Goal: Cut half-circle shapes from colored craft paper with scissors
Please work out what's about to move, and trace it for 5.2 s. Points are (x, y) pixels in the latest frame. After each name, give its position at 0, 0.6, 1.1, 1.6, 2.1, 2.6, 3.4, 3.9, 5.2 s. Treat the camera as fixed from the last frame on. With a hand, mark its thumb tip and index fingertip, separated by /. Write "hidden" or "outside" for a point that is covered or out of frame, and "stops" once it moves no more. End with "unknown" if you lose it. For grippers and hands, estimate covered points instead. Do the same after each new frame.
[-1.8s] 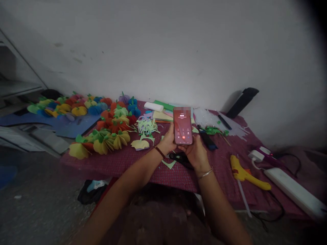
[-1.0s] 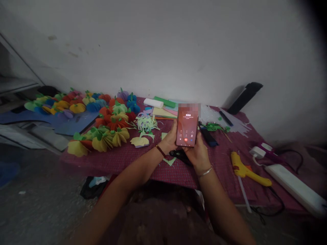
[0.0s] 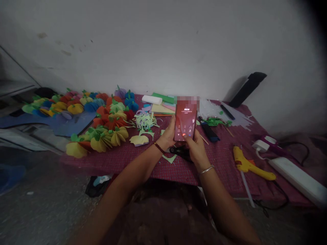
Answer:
smartphone: (186, 120) (184, 120) (179, 119) (180, 118) (181, 120) (187, 124) (192, 131) (194, 132) (192, 130)
left hand: (172, 115)/(189, 119) (170, 114)/(189, 119) (171, 112)/(185, 114) (172, 111)/(187, 114) (174, 113)/(189, 116) (178, 117)/(193, 120) (183, 122)/(196, 126) (186, 123)/(195, 128) (184, 121)/(196, 126)
right hand: (183, 134)/(185, 127) (183, 139)/(184, 126) (184, 136)/(183, 126) (179, 137)/(180, 132) (191, 130)/(188, 133) (192, 130)/(193, 125) (189, 132)/(193, 125) (190, 129)/(194, 126) (194, 132)/(194, 124)

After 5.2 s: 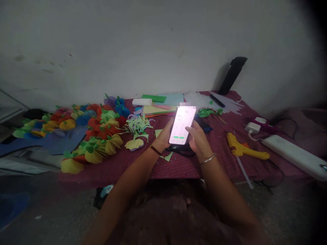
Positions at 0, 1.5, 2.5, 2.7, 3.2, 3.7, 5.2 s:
smartphone: (182, 125) (184, 125) (182, 124) (182, 124) (182, 124) (181, 123) (175, 120)
right hand: (184, 128)/(184, 120) (178, 127)/(181, 122) (185, 124)/(182, 121) (184, 124)/(182, 122) (178, 130)/(180, 122) (177, 131)/(180, 122) (180, 134)/(180, 117)

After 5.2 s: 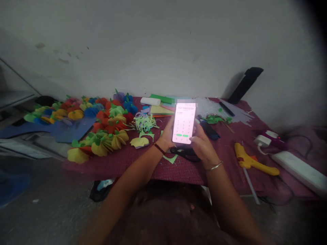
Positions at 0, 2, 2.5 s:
left hand: (176, 116)/(192, 119) (167, 117)/(182, 120) (174, 117)/(182, 119)
right hand: (188, 138)/(190, 120) (187, 133)/(187, 126) (198, 124)/(188, 125)

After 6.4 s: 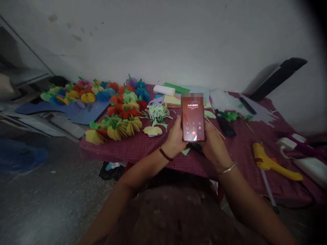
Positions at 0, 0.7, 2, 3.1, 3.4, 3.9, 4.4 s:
smartphone: (193, 118) (193, 119) (194, 122) (194, 122) (195, 123) (194, 123) (198, 125)
left hand: (180, 114)/(191, 114) (176, 113)/(191, 118) (177, 116)/(195, 117) (178, 116)/(194, 118) (178, 116)/(192, 116) (177, 117)/(193, 118) (181, 118)/(197, 120)

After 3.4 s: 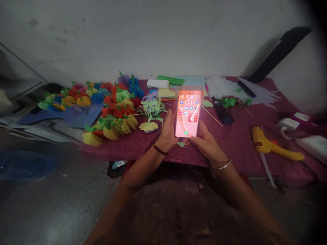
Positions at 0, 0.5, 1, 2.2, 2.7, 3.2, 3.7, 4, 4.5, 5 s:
smartphone: (188, 114) (188, 114) (191, 117) (191, 117) (192, 117) (194, 119) stops
left hand: (171, 110)/(186, 108) (170, 110)/(187, 110) (174, 111)/(191, 111) (175, 111)/(189, 110) (175, 112)/(193, 114) (178, 112)/(195, 113) (176, 112)/(192, 113) (175, 111)/(193, 112) (173, 112)/(192, 113) (173, 113)/(192, 112)
right hand: (188, 137)/(189, 120) (211, 124)/(200, 121) (205, 130)/(199, 120) (196, 133)/(191, 130) (205, 131)/(198, 128) (201, 128)/(198, 115) (210, 130)/(203, 120) (210, 131)/(202, 122) (217, 132)/(203, 123) (212, 132)/(202, 124)

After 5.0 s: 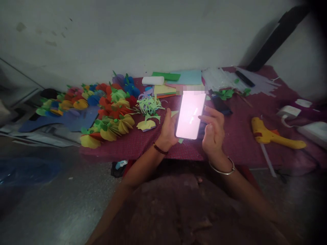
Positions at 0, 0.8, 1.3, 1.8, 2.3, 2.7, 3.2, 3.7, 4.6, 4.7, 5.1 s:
right hand: (208, 126)/(198, 119) (211, 126)/(199, 120) (212, 125)/(200, 124) (212, 125)/(200, 125) (212, 125)/(200, 124) (212, 125)/(200, 124) (211, 124)/(200, 124) (203, 126)/(194, 128) (202, 126)/(194, 128) (200, 126)/(193, 128) (205, 125)/(196, 121)

